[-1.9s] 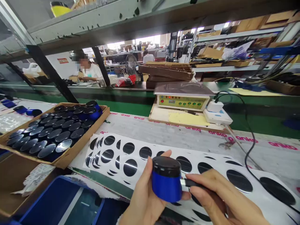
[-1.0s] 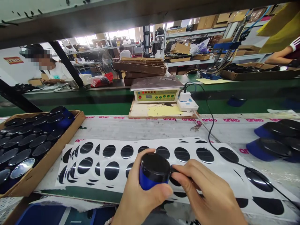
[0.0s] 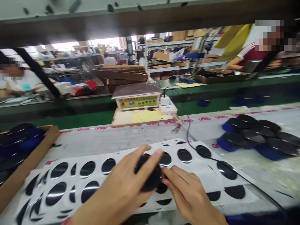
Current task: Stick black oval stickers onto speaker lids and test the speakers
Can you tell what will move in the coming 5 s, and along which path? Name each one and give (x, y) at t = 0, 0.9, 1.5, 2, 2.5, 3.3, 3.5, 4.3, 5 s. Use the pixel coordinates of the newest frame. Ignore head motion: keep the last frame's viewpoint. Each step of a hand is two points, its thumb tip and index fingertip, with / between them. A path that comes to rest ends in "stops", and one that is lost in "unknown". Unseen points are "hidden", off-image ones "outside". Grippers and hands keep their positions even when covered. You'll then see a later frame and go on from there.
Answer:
black charging cable: (197, 152) (197, 149) (196, 154) (195, 154) (193, 154) (206, 159) (206, 157) (191, 131) (198, 159)
blue speaker with black lid: (149, 172) (123, 128) stops
blue speaker with black lid: (231, 141) (155, 191) (141, 189) (146, 184) (150, 176) (137, 125) stops
blue speaker with black lid: hidden (245, 141) (245, 141) (245, 141) (245, 141) (252, 139) (247, 136) (165, 132) (139, 202)
left hand: (147, 177)/(155, 151) (146, 173)/(156, 163) (139, 186)/(142, 160) (160, 201)/(139, 155) (151, 187)/(168, 190) (143, 129)/(140, 118) (147, 135)/(144, 123) (173, 137)/(169, 124) (120, 163)/(145, 159)
right hand: (171, 178)/(161, 175) (172, 170)/(169, 180) (162, 197)/(182, 214) (161, 182)/(169, 198) (166, 184)/(164, 195) (248, 136)/(261, 143) (242, 135)/(260, 139) (187, 147)/(181, 144) (166, 184)/(155, 177)

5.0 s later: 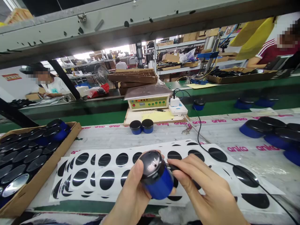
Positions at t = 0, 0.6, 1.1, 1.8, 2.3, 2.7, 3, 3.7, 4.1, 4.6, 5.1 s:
black charging cable: (209, 152) (220, 175) (223, 181) (204, 157) (209, 152) (207, 150) (212, 147) (204, 135) (200, 137) (203, 148) (195, 137)
blue speaker with black lid: (157, 175) (148, 187) (162, 200) (152, 180) (159, 127) stops
blue speaker with black lid: (199, 104) (199, 104) (199, 104) (199, 104) (199, 104) (202, 94) (195, 95) (160, 158) (160, 160) (163, 157) (167, 137)
left hand: (138, 151)/(158, 151) (155, 195)/(142, 156) (165, 205)/(190, 223) (150, 180)/(149, 153) (165, 129)/(164, 120) (163, 128)/(163, 120) (167, 113)/(173, 107) (156, 142)/(168, 145) (164, 159)/(157, 139) (172, 171)/(182, 164) (168, 151)/(175, 139)
right hand: (178, 173)/(168, 165) (177, 195)/(167, 182) (188, 204)/(173, 198) (184, 194)/(174, 188) (198, 103)/(201, 103) (195, 95)/(198, 95) (196, 107)/(204, 108) (191, 165)/(180, 159) (189, 165)/(181, 155) (184, 164)/(181, 172) (182, 151)/(180, 158)

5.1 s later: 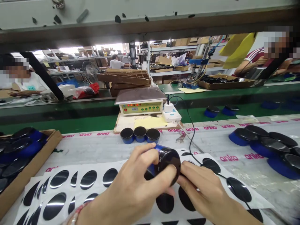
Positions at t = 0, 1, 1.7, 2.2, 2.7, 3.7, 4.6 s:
black charging cable: (195, 157) (239, 217) (228, 208) (216, 178) (215, 173) (201, 160) (191, 149)
blue speaker with black lid: (164, 164) (166, 135) stops
blue speaker with black lid: (243, 137) (220, 163) (143, 214) (157, 189) (161, 181) (115, 140) (114, 140)
blue speaker with black lid: (212, 112) (212, 112) (212, 112) (212, 112) (212, 112) (201, 112) (147, 186)
left hand: (165, 177)/(174, 165) (193, 179)/(188, 152) (127, 193)/(142, 168) (174, 203)/(151, 161) (158, 193)/(175, 192) (119, 139)/(113, 129) (130, 163)/(149, 155)
right hand: (180, 175)/(179, 185) (221, 162)/(224, 145) (178, 224)/(168, 216) (178, 191)/(168, 191) (179, 191)/(168, 186) (199, 110)/(203, 109) (187, 180)/(179, 189)

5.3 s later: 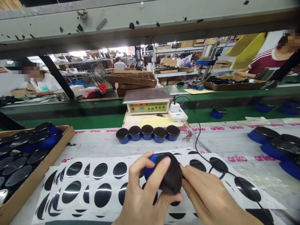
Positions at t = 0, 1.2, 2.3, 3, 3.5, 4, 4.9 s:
black charging cable: (204, 157) (237, 177) (213, 166) (215, 166) (240, 194) (209, 140) (198, 158)
blue speaker with black lid: (164, 173) (148, 143) stops
blue speaker with black lid: (279, 149) outside (169, 174) (180, 177) (164, 145) stops
blue speaker with black lid: hidden hidden hidden (288, 143) (296, 149) (235, 172) (169, 189)
left hand: (176, 187)/(166, 159) (165, 161)/(166, 147) (185, 192)/(166, 153) (180, 191)/(191, 166) (166, 149)/(168, 136) (220, 211)/(208, 168) (177, 196)/(160, 158)
right hand: (185, 179)/(179, 186) (294, 159)/outside (186, 178)/(177, 181) (195, 189)/(186, 188) (287, 145)/outside (234, 172)/(257, 176) (200, 189)/(183, 191)

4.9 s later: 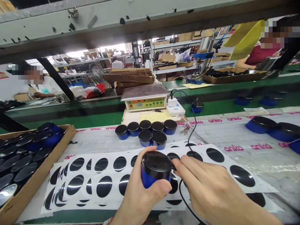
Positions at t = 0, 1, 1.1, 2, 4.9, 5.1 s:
black charging cable: (190, 147) (190, 144) (191, 149) (190, 130) (194, 145) (194, 145)
blue speaker with black lid: (156, 170) (169, 164) (132, 140) stops
blue speaker with black lid: (197, 107) (197, 107) (197, 107) (177, 173) (176, 139) (176, 139)
left hand: (167, 180)/(155, 149) (162, 168)/(162, 144) (136, 146)/(133, 132) (155, 145)/(177, 145) (122, 136)/(125, 124) (127, 136)/(130, 126)
right hand: (191, 174)/(176, 177) (198, 174)/(186, 170) (205, 132)/(206, 135) (190, 161)/(196, 146) unknown

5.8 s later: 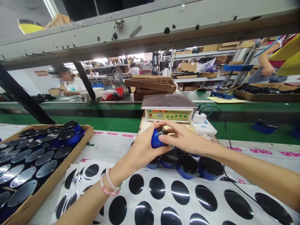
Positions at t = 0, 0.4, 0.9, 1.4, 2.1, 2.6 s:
blue speaker with black lid: (153, 142) (153, 142) (153, 142) (157, 138) (170, 143) (114, 150)
blue speaker with black lid: (159, 138) (151, 143) (107, 143) (104, 144) stops
blue speaker with black lid: hidden hidden (183, 147) (181, 140) (182, 143) (182, 145)
left hand: (171, 149)/(163, 122) (158, 148)/(147, 122) (119, 140)/(114, 130) (162, 141)/(159, 131) (173, 152)/(169, 121) (121, 153)/(121, 140)
right hand: (161, 137)/(154, 128) (149, 135)/(144, 130) (184, 155)/(172, 140) (179, 144)/(172, 138) (165, 141)/(160, 133) (182, 147)/(172, 138)

